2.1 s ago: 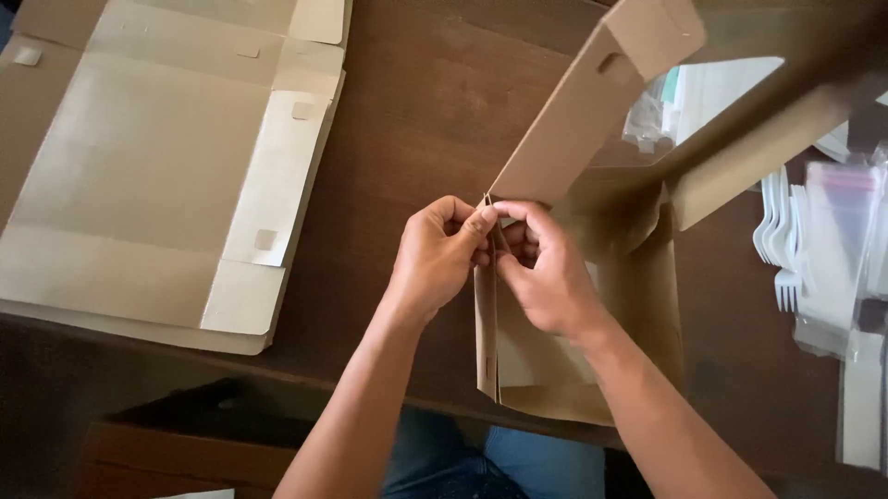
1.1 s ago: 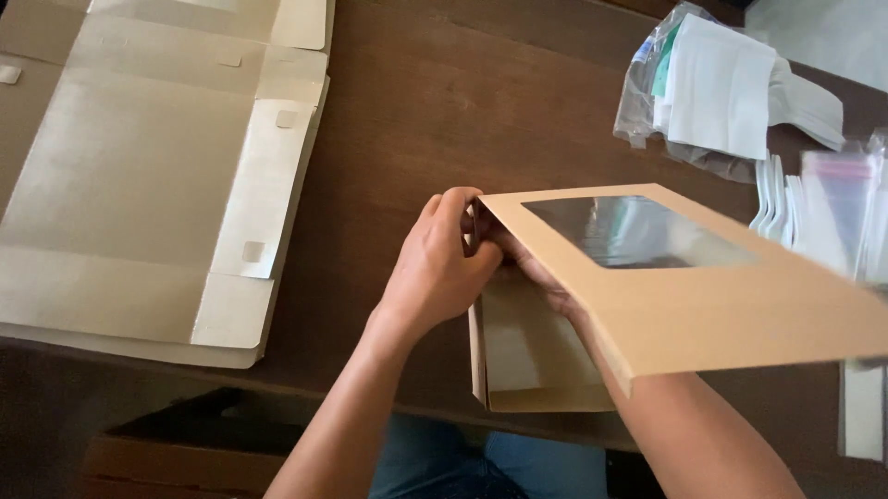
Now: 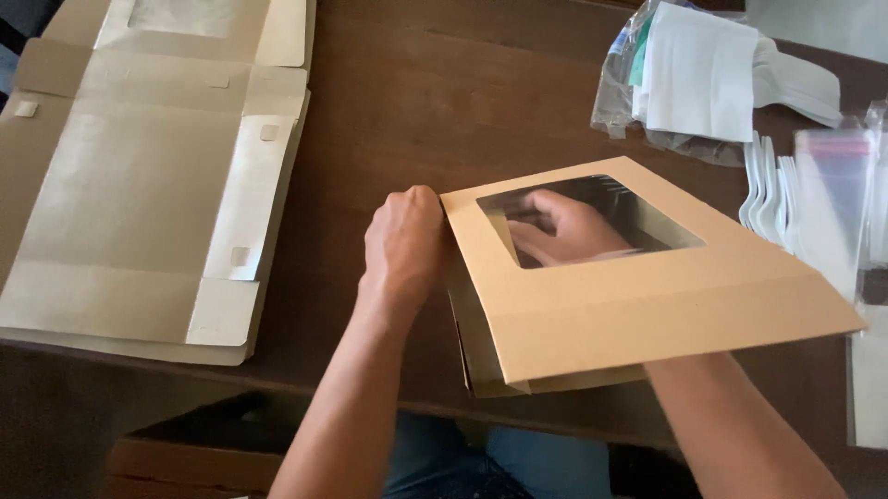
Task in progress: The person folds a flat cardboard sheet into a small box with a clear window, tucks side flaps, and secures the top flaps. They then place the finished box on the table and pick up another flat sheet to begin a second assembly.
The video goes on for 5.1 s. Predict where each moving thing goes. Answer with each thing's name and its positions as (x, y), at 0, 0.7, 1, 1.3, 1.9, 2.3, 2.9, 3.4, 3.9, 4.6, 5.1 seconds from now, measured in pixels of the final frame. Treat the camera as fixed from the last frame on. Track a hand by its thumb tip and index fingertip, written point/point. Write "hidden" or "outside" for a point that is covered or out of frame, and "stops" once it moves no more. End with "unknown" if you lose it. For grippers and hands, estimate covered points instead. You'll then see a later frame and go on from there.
brown cardboard box with clear window: (583, 280) (555, 226) (547, 217) (537, 218) (537, 216) (535, 216) (521, 234) (516, 227) (528, 224) (508, 210) (508, 203)
left hand: (417, 225)/(426, 233) (432, 226)/(422, 231) (426, 216)/(417, 222) (407, 220)/(407, 229) (421, 215)/(413, 220) (456, 227)/(456, 195) (495, 172)/(501, 173) (479, 152)/(471, 180) (472, 163)/(374, 109) (592, 235)/(572, 258) (570, 217)/(561, 222)
right hand: (485, 228)/(498, 210) (656, 129)/(649, 93) (734, 112)/(727, 79) (753, 106)/(851, 13) (730, 85)/outside (682, 116)/(613, 138) (637, 112)/(593, 140) (622, 129)/(630, 107) (595, 274)/(621, 218) (603, 257)/(604, 258) (606, 256)/(600, 254)

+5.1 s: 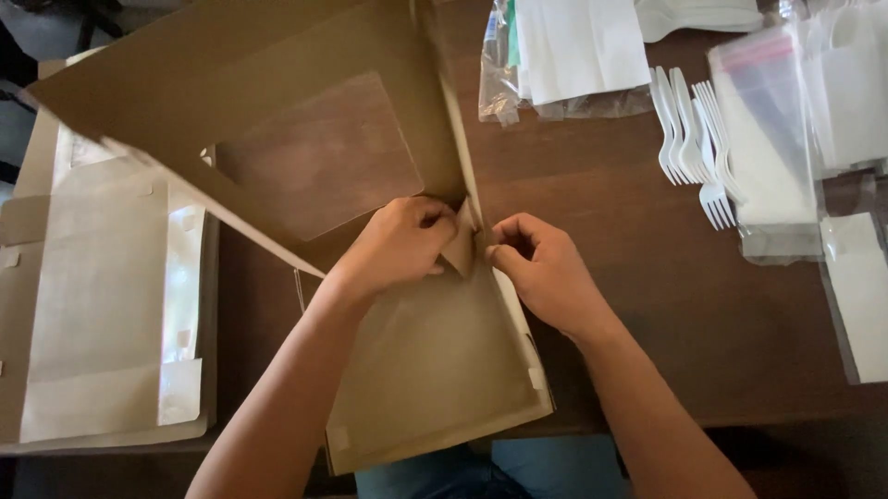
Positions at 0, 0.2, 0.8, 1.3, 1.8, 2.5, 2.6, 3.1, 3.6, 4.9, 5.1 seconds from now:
brown cardboard box with clear window: (382, 229) (369, 229) (374, 235) (372, 236) (374, 238) (373, 242) (374, 239) (377, 245) (384, 249) (418, 256) (408, 252)
left hand: (446, 224)/(454, 228) (456, 234)/(458, 232) (467, 243)/(464, 242) (465, 245)/(468, 247) (468, 240)/(469, 245) (465, 232)/(470, 237) (462, 227)/(472, 236) (480, 230)/(490, 237) (483, 234)/(488, 241) (329, 278)/(277, 228) (337, 255)/(237, 218)
right hand: (493, 252)/(490, 251) (493, 248)/(493, 255) (502, 242)/(492, 243) (499, 243)/(490, 244) (494, 246)/(490, 245) (497, 226)/(493, 238) (501, 225)/(497, 237) (499, 225)/(499, 237) (490, 234)/(493, 243) (492, 208)/(512, 207) (479, 192)/(508, 211)

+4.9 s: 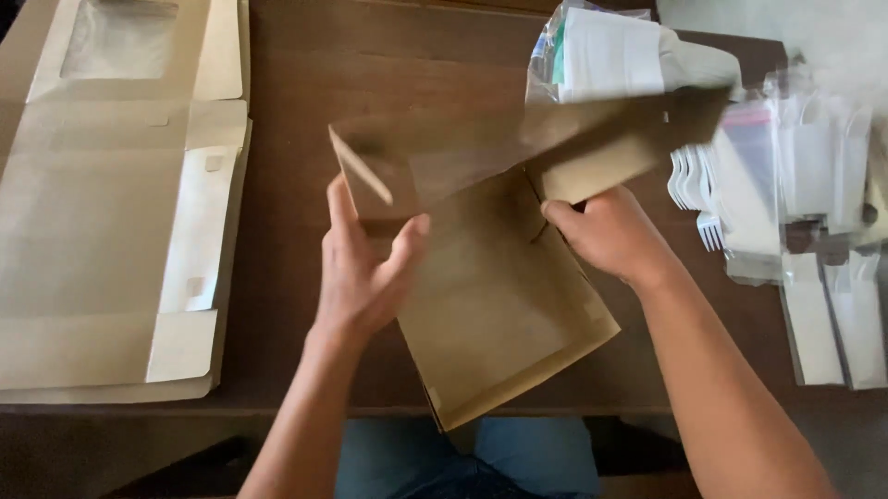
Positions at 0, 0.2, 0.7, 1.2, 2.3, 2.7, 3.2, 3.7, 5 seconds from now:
brown cardboard box with clear window: (486, 229) (479, 223) (466, 214) (463, 214) (463, 207) (460, 198) (459, 200) (463, 200) (454, 209)
left hand: (422, 230)/(372, 173) (420, 212)/(339, 153) (373, 176)/(387, 165) (366, 162)/(392, 166) (381, 251)/(366, 233) (369, 229)/(367, 253) (360, 236)/(367, 241) (362, 243)/(366, 247) (345, 234)/(345, 209)
right hand: (549, 198)/(556, 203) (547, 180)/(559, 204) (544, 140)/(549, 198) (535, 183)/(546, 198) (543, 194)/(557, 205) (536, 197)/(544, 212) (538, 201)/(548, 216) (548, 188)/(553, 205) (551, 194)/(549, 215)

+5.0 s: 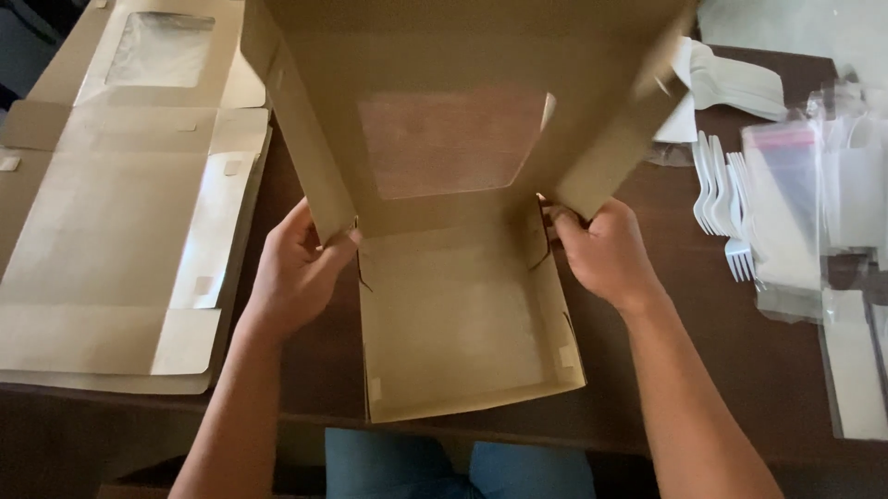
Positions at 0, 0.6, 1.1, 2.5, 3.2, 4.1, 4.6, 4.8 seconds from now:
brown cardboard box with clear window: (458, 222) (473, 317) (465, 331) (453, 291) (399, 294) (420, 298) (459, 287) (459, 292)
left hand: (348, 242)/(349, 216) (334, 306)/(334, 209) (366, 439)/(338, 328) (324, 282)/(334, 246) (322, 238)/(335, 201) (351, 252)/(346, 227) (370, 286)/(355, 267) (375, 298)/(358, 283)
right hand: (560, 211)/(557, 232) (558, 269)/(559, 189) (618, 465)/(594, 346) (711, 263)/(693, 224) (363, 184)/(320, 230) (368, 288)/(371, 242) (455, 297)/(474, 281) (448, 306)/(457, 295)

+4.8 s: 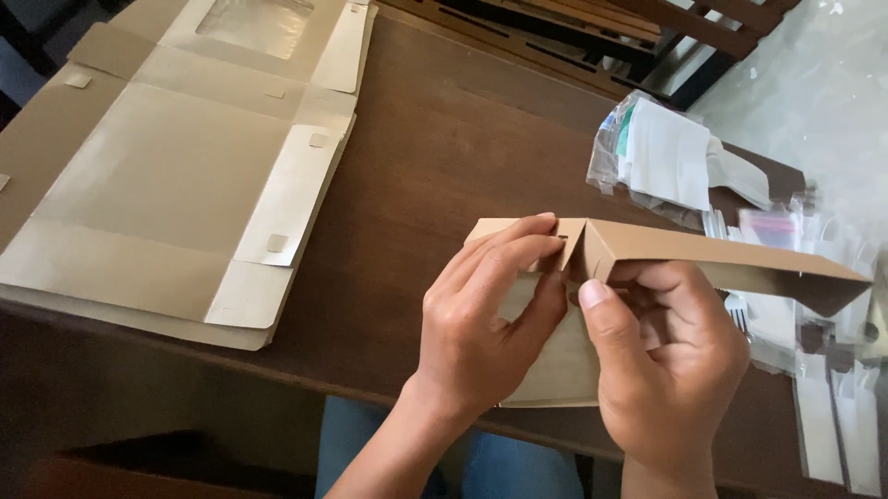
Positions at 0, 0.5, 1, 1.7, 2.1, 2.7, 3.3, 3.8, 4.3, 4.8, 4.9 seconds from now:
brown cardboard box with clear window: (604, 277) (611, 280) (603, 278) (608, 276) (609, 277) (608, 278) (612, 280) (622, 282) stops
left hand: (552, 265)/(552, 247) (556, 276)/(561, 264) (567, 274)/(566, 258) (587, 285)/(573, 259) (578, 275)/(573, 257) (570, 277)/(573, 265) (576, 275)/(585, 271) (583, 276)/(587, 266) (583, 274)/(594, 270) (581, 278)/(594, 273) (573, 275)/(591, 277)
right hand: (600, 285)/(605, 278) (598, 294)/(611, 287) (594, 286)/(611, 291) (602, 303)/(624, 311) (598, 300)/(617, 310) (603, 296)/(625, 288) (593, 291)/(612, 268) (591, 299)/(611, 276) (586, 304)/(614, 275) (610, 309)/(607, 288) (602, 305)/(626, 259)

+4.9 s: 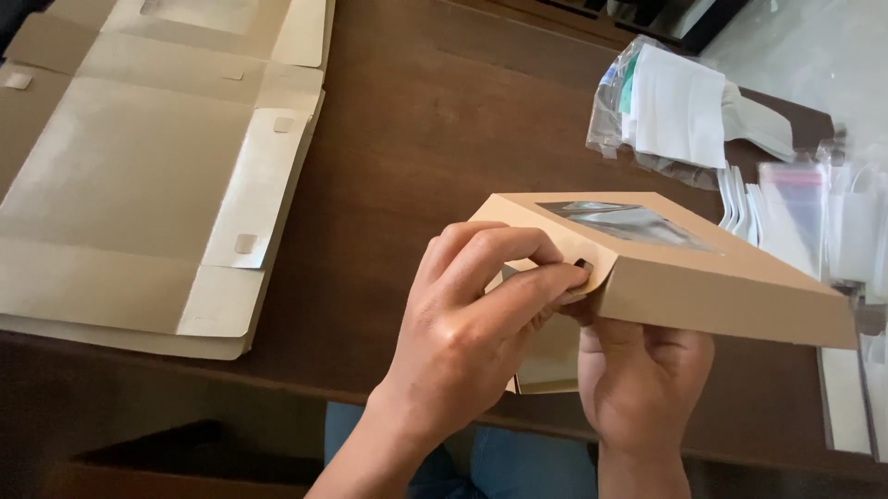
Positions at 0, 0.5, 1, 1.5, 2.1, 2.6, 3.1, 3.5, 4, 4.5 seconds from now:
brown cardboard box with clear window: (624, 274) (627, 273) (629, 263) (615, 266) (606, 236) (607, 247) (591, 231) (584, 224) (582, 225) (568, 234)
left hand: (556, 273)/(576, 275) (580, 293)/(578, 271) (544, 248)/(586, 160) (566, 231)/(561, 163) (466, 175)/(518, 90) (458, 147)/(491, 60) (411, 142)/(456, 75) (432, 110)/(447, 126) (403, 131)/(442, 83) (377, 102)/(410, 68)
right hand: (596, 299)/(623, 243) (599, 289)/(617, 274) (583, 242)/(576, 236) (571, 258)/(557, 283) (577, 275)/(552, 264) (754, 272)/(841, 232) (720, 243)/(823, 163) (735, 229)/(807, 149) (743, 207)/(814, 133) (714, 208)/(737, 167)

